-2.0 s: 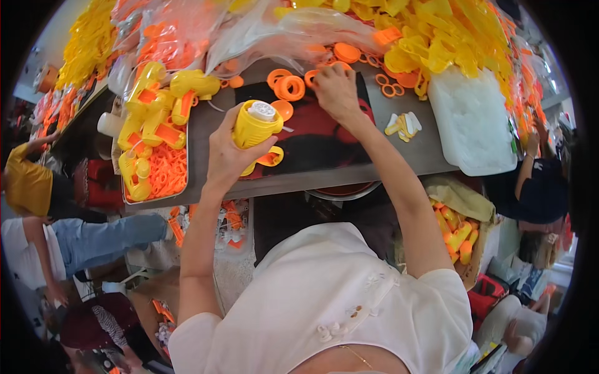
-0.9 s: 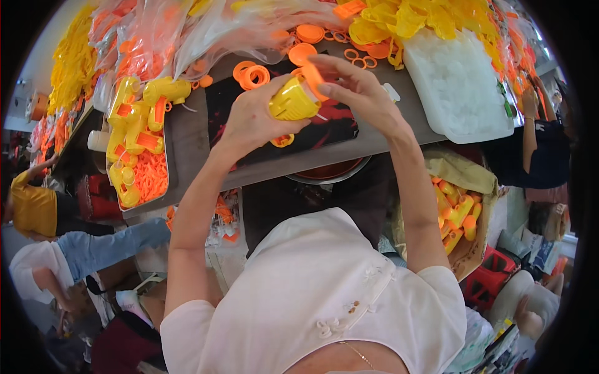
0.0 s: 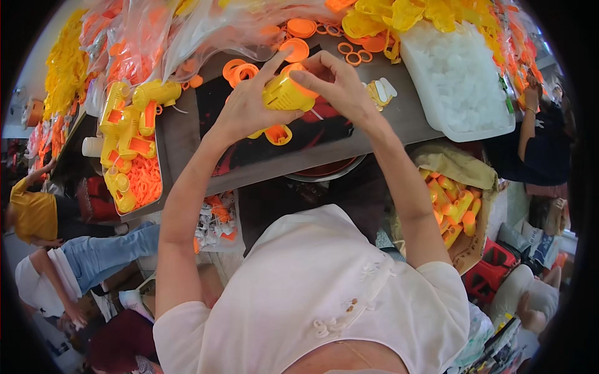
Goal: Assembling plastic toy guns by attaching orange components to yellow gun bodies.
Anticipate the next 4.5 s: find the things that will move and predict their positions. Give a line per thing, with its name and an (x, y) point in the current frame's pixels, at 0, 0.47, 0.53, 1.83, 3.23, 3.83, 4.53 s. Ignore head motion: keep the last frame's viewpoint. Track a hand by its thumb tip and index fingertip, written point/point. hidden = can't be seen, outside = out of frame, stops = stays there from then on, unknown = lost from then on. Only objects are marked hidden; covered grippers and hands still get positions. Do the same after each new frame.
yellow toy gun body: (285, 94) (293, 141) (293, 134) (234, 140) (256, 132) stops
orange nozzle ring: (301, 79) hidden hidden (224, 103) (274, 104) stops
clear plastic bag of orange parts: (139, 47) (139, 47) (139, 47) (139, 47) (144, 45) (151, 34) (139, 40)
left hand: (298, 113)/(295, 67) (300, 151)/(309, 110) (301, 151)/(309, 109) (214, 123)/(244, 112) (118, 55)/(119, 62) (119, 60)/(120, 65) (120, 48)/(120, 44)
right hand: (293, 77)/(302, 72) (281, 99)/(278, 108) (284, 94)/(280, 104) (314, 178)/(304, 170) (157, 40)/(146, 40) (149, 64)/(145, 65) (151, 23)/(147, 25)

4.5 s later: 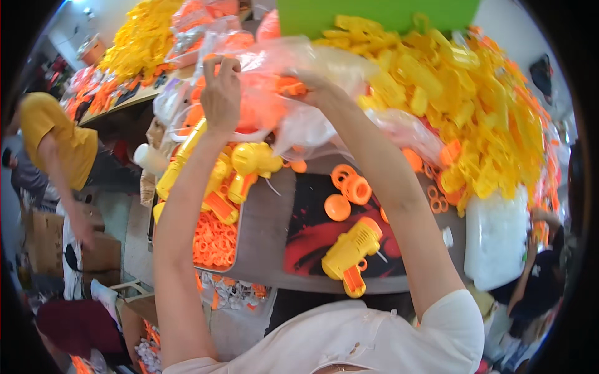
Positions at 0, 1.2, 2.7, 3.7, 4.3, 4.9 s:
yellow toy gun body: (351, 250) (347, 244) (362, 246) (347, 241) (335, 260) (349, 261)
orange nozzle ring: (372, 227) (364, 218) (344, 202) (335, 213) hidden hidden
large orange round cap: (337, 208) (337, 208) (337, 208) (337, 208) (337, 208) (372, 244)
clear plastic bag of orange parts: (267, 84) (247, 99) stops
handful of flat orange pieces: (291, 87) (413, 173) (424, 183) stops
left hand: (235, 73)/(238, 69) (356, 233)/(337, 204) (339, 214)/(331, 189) (362, 243)/(333, 209) (336, 267)/(335, 238) (356, 268)/(346, 234)
right hand: (279, 69)/(269, 64) (400, 174)/(413, 148) (372, 254)/(370, 242) (348, 253)/(353, 221) (359, 232)/(362, 207) (389, 225)/(378, 222)

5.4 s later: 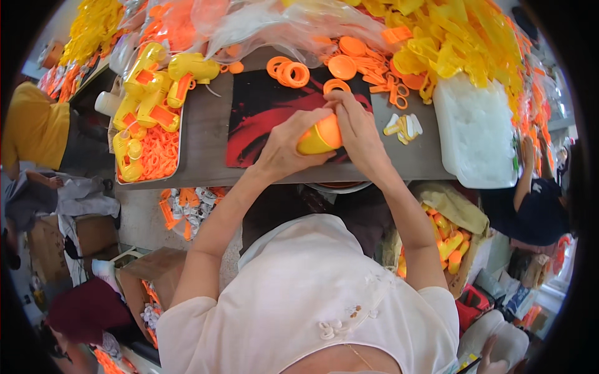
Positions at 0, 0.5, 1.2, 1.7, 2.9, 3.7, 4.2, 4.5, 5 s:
yellow toy gun body: (314, 139) (334, 155) (203, 181) (250, 146) (289, 162) (303, 151) (299, 138) (293, 128) (297, 122)
orange nozzle ring: hidden hidden hidden hidden (274, 121) (297, 110) (293, 103) (287, 107) (302, 102)
large orange round cap: (330, 131) (264, 150) (189, 178) (240, 132) (300, 199) hidden hidden hidden hidden
small orange end cap: (236, 67) (236, 67) (259, 89) (289, 119) (352, 177) (362, 179) (346, 177) (320, 179) (298, 181)
small orange ring: hidden hidden hidden hidden (401, 104) (352, 120) (321, 119) (320, 125) (318, 133)
left hand: (332, 153)/(327, 107) (340, 168)/(341, 132) (211, 186)/(175, 170) (260, 151)/(225, 117) (294, 140)/(285, 123) (313, 134)/(292, 101) (308, 128)/(280, 92) (313, 131)/(279, 85) (318, 128)/(300, 82)
right hand: (338, 106)/(330, 99) (320, 122)/(320, 123) (238, 68)/(243, 60) (295, 120)/(288, 109) (385, 121)/(387, 118) (361, 128)/(350, 109) (319, 136)/(320, 108) (308, 140)/(310, 112) (333, 111)/(304, 104)

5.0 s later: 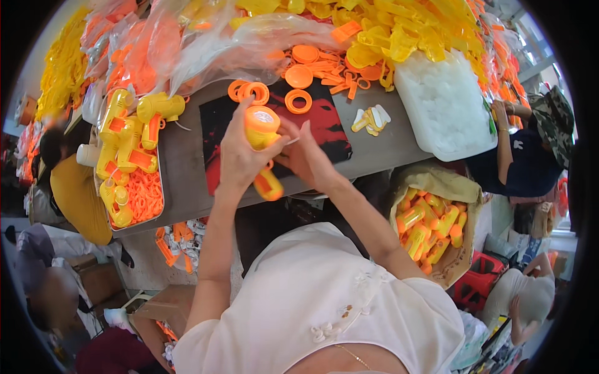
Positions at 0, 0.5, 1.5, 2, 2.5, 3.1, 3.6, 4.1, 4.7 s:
yellow toy gun body: (262, 138) (266, 145) (269, 145) (269, 145) (269, 145) (269, 145) (268, 144) (258, 151) (236, 165)
orange nozzle ring: (262, 118) (288, 130) (293, 132) (293, 132) (293, 132) (293, 131) (292, 129) (285, 133) (261, 145)
small orange end cap: (273, 194) (258, 196) (260, 197) (261, 198) (261, 199) (262, 198) (262, 196) (256, 207) (236, 221)
small orange ring: (285, 144) (286, 151) (289, 154) (289, 154) (289, 154) (289, 153) (289, 151) (284, 157) (260, 170)
clear plastic bag of orange loops: (251, 45) (251, 45) (261, 40) (264, 42) (261, 44) (249, 43) (252, 49) stops
bunch of orange oval loops: hidden hidden hidden hidden hidden hidden (252, 92) (237, 97) (237, 97)
left hand: (283, 139)/(256, 99) (260, 156)/(245, 134) (261, 157)/(248, 139) unknown
right hand: (293, 120)/(266, 119) (332, 72)/(335, 74) (312, 38)/(303, 26) (303, 53)/(302, 51) (303, 40)/(303, 37) (294, 25)/(292, 17) (262, 99)/(264, 92) (277, 79)/(265, 75) (279, 115)/(278, 112)

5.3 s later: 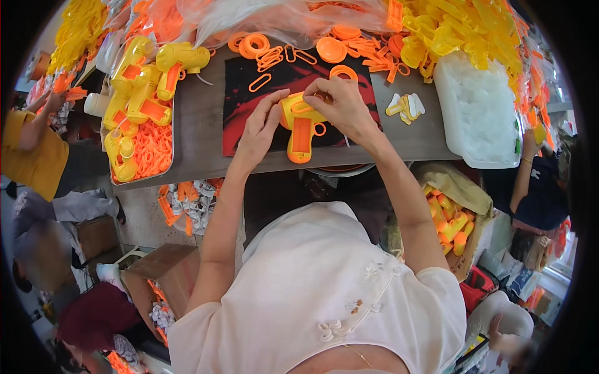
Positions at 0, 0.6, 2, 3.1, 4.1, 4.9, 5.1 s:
yellow toy gun body: (299, 113) (309, 107) (321, 103) (309, 108) (315, 106) (272, 104) (278, 109)
orange nozzle ring: (317, 106) (342, 101) (355, 99) hidden hidden hidden hidden
large orange round cap: hidden hidden hidden hidden hidden (264, 80) (293, 94)
small orange end cap: (299, 159) (292, 161) (301, 155) (302, 157) (301, 157) (288, 117) (319, 138)
small orange ring: (309, 129) (333, 122) (344, 120) hidden (343, 121) (276, 138) (259, 144)
small oval label sticker: hidden (409, 109) (344, 101) hidden hidden hidden hidden
left hand: (289, 113)/(286, 92) (288, 107)/(284, 96) (300, 113)/(297, 96) (306, 114)/(301, 102) (304, 119)/(308, 107) (275, 122)/(255, 86) (272, 124)/(261, 90)
right hand: (307, 101)/(310, 97) (394, 102)/(397, 98) (359, 100)/(364, 104) (329, 116)/(314, 106) (326, 96)/(323, 80) (297, 98)/(291, 78) (307, 61)/(307, 56)

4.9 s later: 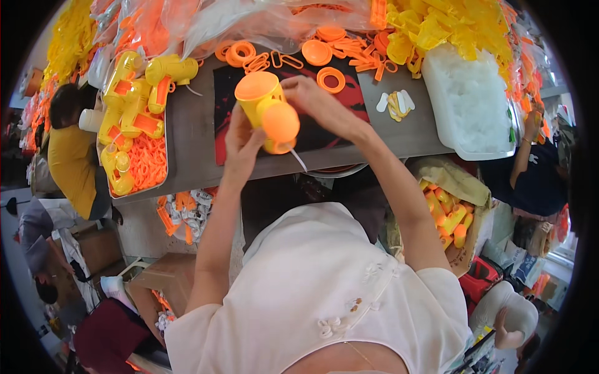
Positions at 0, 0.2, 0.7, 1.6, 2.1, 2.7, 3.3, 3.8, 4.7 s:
yellow toy gun body: (265, 109) (271, 114) (285, 118) (288, 116) (285, 116) (300, 111) (313, 111) stops
large orange round cap: (256, 86) (285, 99) (295, 102) (310, 107) (307, 106) (323, 103) (335, 104) hidden hidden
small orange end cap: (281, 122) (313, 142) (324, 150) (323, 150) (320, 148) (333, 146) (344, 147) stops
small orange ring: (270, 144) (254, 150) (268, 139) (266, 142) (265, 141) (278, 137) (290, 135) (291, 136) hidden
orange oval loop: (292, 62) (293, 61) (290, 110) (293, 109) (290, 108) (306, 104) (318, 104) stops
small oval label sticker: hidden hidden hidden (392, 100) (384, 150) (354, 98) (361, 98) (318, 106) (320, 106)
left hand: (268, 127)/(247, 93) (265, 130)/(254, 96) (270, 100)/(277, 94) (279, 112)/(274, 98) (276, 111)/(273, 97) (293, 108)/(286, 94) (305, 114)/(301, 101) (309, 116)/(303, 103) (309, 117)/(305, 104)
right hand: (288, 103)/(282, 83) (298, 65)/(298, 60) (296, 104)/(298, 101) (385, 111)/(384, 103) (380, 170)/(383, 158) (367, 95)/(366, 94) (373, 91)/(376, 96) (336, 101)/(342, 104) (335, 109)/(327, 94)

